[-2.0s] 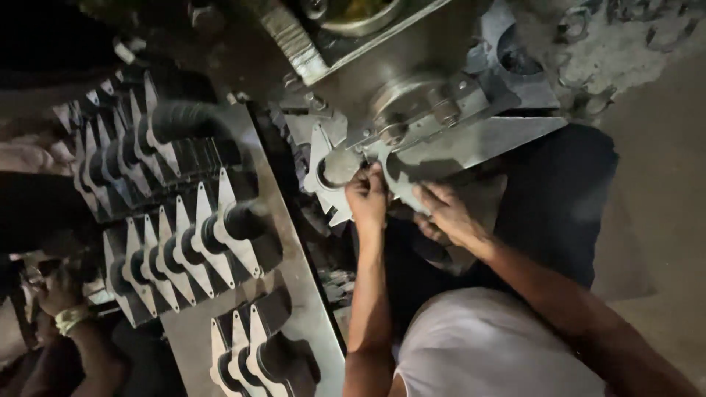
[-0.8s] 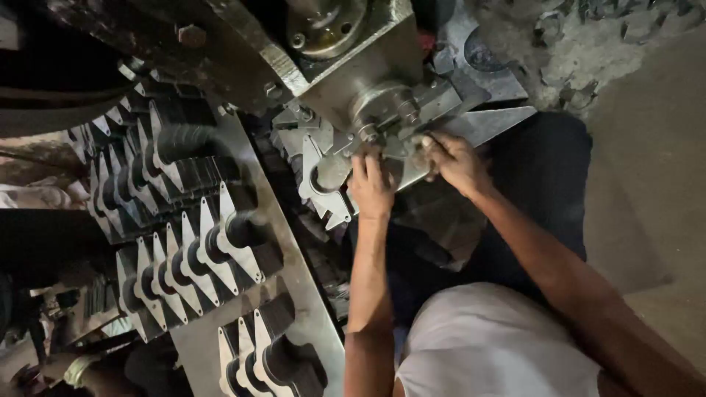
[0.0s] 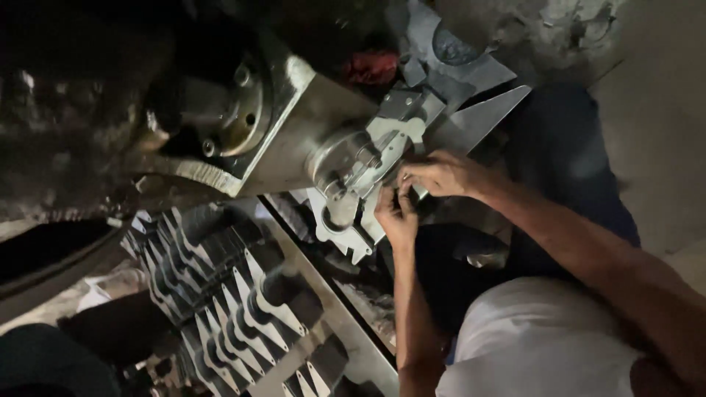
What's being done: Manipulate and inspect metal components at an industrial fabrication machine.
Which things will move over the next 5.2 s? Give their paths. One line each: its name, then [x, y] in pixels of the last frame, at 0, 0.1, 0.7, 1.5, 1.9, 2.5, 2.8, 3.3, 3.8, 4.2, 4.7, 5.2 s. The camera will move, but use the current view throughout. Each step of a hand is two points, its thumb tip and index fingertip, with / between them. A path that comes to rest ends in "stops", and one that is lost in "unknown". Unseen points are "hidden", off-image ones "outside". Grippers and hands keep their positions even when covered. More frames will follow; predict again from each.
flat metal bracket with U-shaped notch: [390, 141] [393, 139] [395, 134] [389, 155] [389, 160] hidden hidden hidden hidden hidden hidden hidden
flat metal bracket with U-shaped notch: [321, 226] [321, 226] [321, 226] [321, 226] [321, 226] [352, 205] [374, 175] [361, 174] [371, 173] [371, 197] [382, 145] [374, 160]
left hand: [401, 187]/[403, 185] [401, 187]/[403, 187] [397, 161]/[388, 147] [374, 184]/[369, 186] [351, 201]/[337, 201] [344, 208]/[348, 224] [359, 177]/[372, 183] [382, 189]/[381, 195] [383, 188]/[358, 186] [364, 192]/[364, 195] [380, 196]/[382, 194] [393, 197]/[389, 195]
right hand: [409, 183]/[400, 178] [409, 182]/[400, 178] [409, 157]/[408, 130] [422, 136]/[420, 127] [407, 145]/[413, 116] [438, 128]/[440, 148] [408, 175]/[411, 187] [399, 169]/[402, 183] [409, 154]/[400, 181] [412, 171]/[388, 172] [399, 183]/[394, 181] [398, 180]/[376, 165]

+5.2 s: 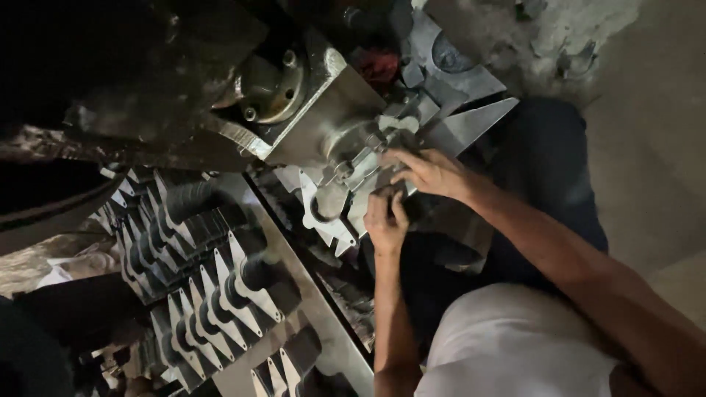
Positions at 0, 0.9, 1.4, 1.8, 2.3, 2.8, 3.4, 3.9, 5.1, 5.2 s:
flat metal bracket with U-shaped notch: [381, 149] [364, 142] [379, 151] [376, 151] [374, 156] hidden hidden hidden hidden hidden
flat metal bracket with U-shaped notch: [310, 215] [310, 215] [310, 215] [310, 215] [313, 202] [372, 191] [364, 175] [362, 161] [385, 132] [402, 123]
left hand: [394, 189]/[391, 187] [371, 180]/[351, 175] [366, 174]/[359, 173] [365, 173]/[360, 172] [315, 201]/[314, 213] [365, 182]/[371, 196] [390, 199]/[380, 200] [357, 168]/[353, 163] [393, 138]/[393, 115] [394, 137]/[392, 118]
right hand: [402, 172]/[382, 154] [405, 151]/[399, 134] [421, 130]/[413, 122] [416, 128]/[413, 127] [423, 122]/[428, 109] [412, 181]/[406, 188] [402, 152]/[400, 169] [402, 127]/[386, 136] [410, 134]/[411, 121] [412, 133]/[412, 114]

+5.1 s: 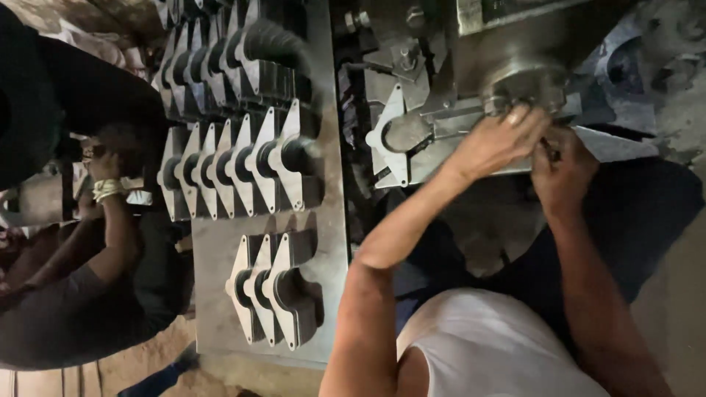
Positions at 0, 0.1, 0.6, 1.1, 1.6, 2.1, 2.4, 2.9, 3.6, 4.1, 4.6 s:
flat metal bracket with U-shaped notch: [529, 119] [552, 123] [502, 115] [502, 128] [504, 126] hidden hidden hidden hidden hidden hidden
flat metal bracket with U-shaped notch: [376, 138] [376, 138] [376, 138] [376, 138] [376, 140] [396, 155] [450, 156] [459, 132] [475, 126] [501, 129] [536, 118]
left hand: [522, 130]/[545, 110] [522, 131]/[539, 112] [468, 146]/[460, 142] [466, 145]/[457, 143] [376, 140]/[364, 149] [393, 150]/[383, 154] [461, 160]/[460, 165] [460, 157]/[462, 161] [476, 139]/[476, 122] [476, 141]/[475, 125] [478, 161]/[478, 159]
right hand: [541, 139]/[552, 127] [544, 138]/[561, 121] [545, 134]/[544, 117] [542, 133]/[544, 124] [577, 111]/[583, 106] [476, 196]/[464, 206] [496, 191]/[481, 204] [501, 163]/[494, 180] [523, 131]/[512, 137] [497, 169]/[492, 168] [512, 154]/[506, 151]

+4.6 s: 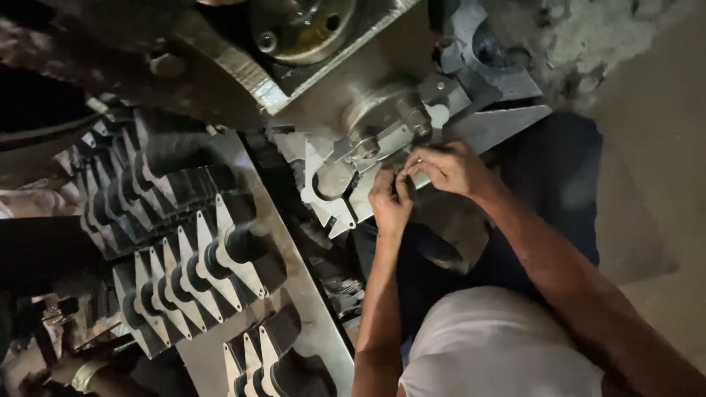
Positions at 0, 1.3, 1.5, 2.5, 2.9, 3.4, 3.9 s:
flat metal bracket with U-shaped notch: [410, 132] [379, 120] [390, 129] hidden hidden hidden hidden
flat metal bracket with U-shaped notch: [310, 192] [310, 192] [310, 192] [310, 194] [364, 153] [362, 159] [371, 161]
left hand: [399, 174]/[398, 172] [374, 158]/[363, 159] [372, 155]/[364, 158] [300, 188]/[300, 194] [363, 153]/[371, 163] [387, 177]/[376, 175] [353, 160]/[351, 153]
right hand: [418, 160]/[412, 160] [426, 126]/[418, 116] [425, 121]/[419, 114] [514, 49]/[495, 64] [401, 160]/[397, 170] [407, 138]/[399, 169] [419, 135]/[395, 133]

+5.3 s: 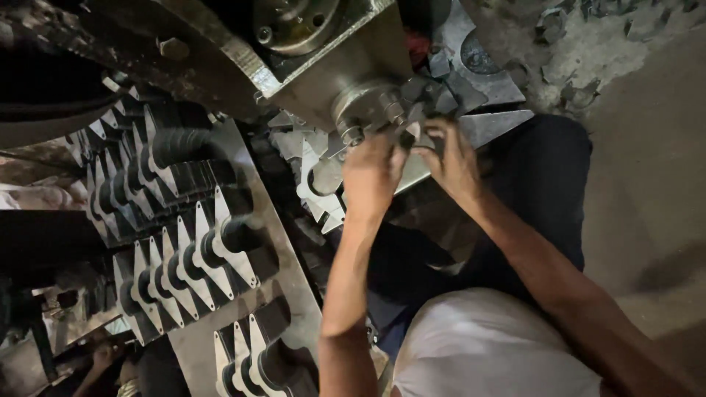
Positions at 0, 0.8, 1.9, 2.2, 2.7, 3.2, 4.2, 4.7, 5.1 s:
flat metal bracket with U-shaped notch: [410, 135] [390, 141] hidden hidden hidden hidden hidden hidden hidden
flat metal bracket with U-shaped notch: [306, 189] [306, 189] [379, 181] [385, 146] [384, 118] [367, 146] [408, 128] [390, 124] [373, 124]
left hand: [396, 154]/[391, 140] [376, 163]/[370, 165] [386, 166]/[390, 178] [386, 163]/[386, 168] [410, 159]/[399, 148] [365, 148]/[358, 134] [391, 165]/[390, 160] [405, 151]/[413, 126] [378, 153]/[362, 141]
right hand: [416, 149]/[426, 122] [429, 132]/[434, 118] [421, 181]/[416, 188] [433, 144]/[434, 150] [432, 115]/[432, 126] [414, 133]/[402, 123] [414, 156]/[402, 154] [430, 130]/[440, 112] [416, 143]/[413, 126]

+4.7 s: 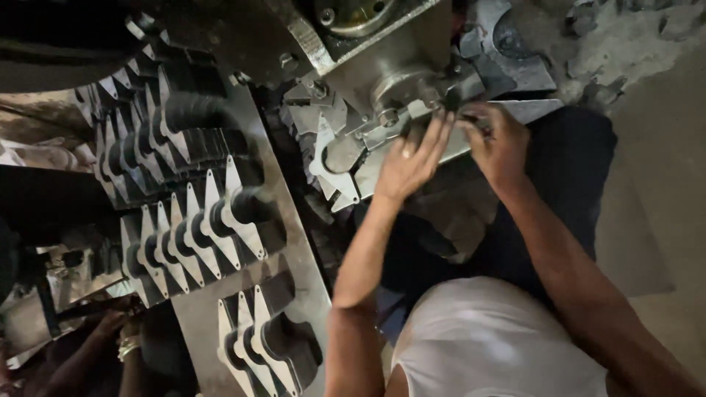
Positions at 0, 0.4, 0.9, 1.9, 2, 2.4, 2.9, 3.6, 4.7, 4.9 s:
flat metal bracket with U-shaped notch: [425, 114] [406, 112] [406, 129] hidden hidden hidden hidden hidden hidden hidden
flat metal bracket with U-shaped notch: [319, 165] [319, 165] [319, 165] [329, 172] [359, 167] [386, 150] [392, 142] [430, 137] [413, 113] [399, 116]
left hand: [431, 145]/[444, 119] [403, 144]/[387, 130] [389, 153]/[384, 153] [335, 170]/[326, 174] [365, 167]/[355, 179] [390, 148]/[395, 159] [416, 169]/[397, 159] [404, 163]/[409, 157] [407, 144]/[393, 140] [393, 157]/[372, 143]
right hand: [460, 124]/[474, 106] [444, 138]/[443, 118] [446, 124]/[442, 115] [549, 67]/[535, 75] [496, 117]/[487, 123] [429, 152]/[426, 167] [462, 120]/[436, 144] [434, 160]/[424, 162] [433, 145]/[446, 118] [437, 135]/[437, 119]

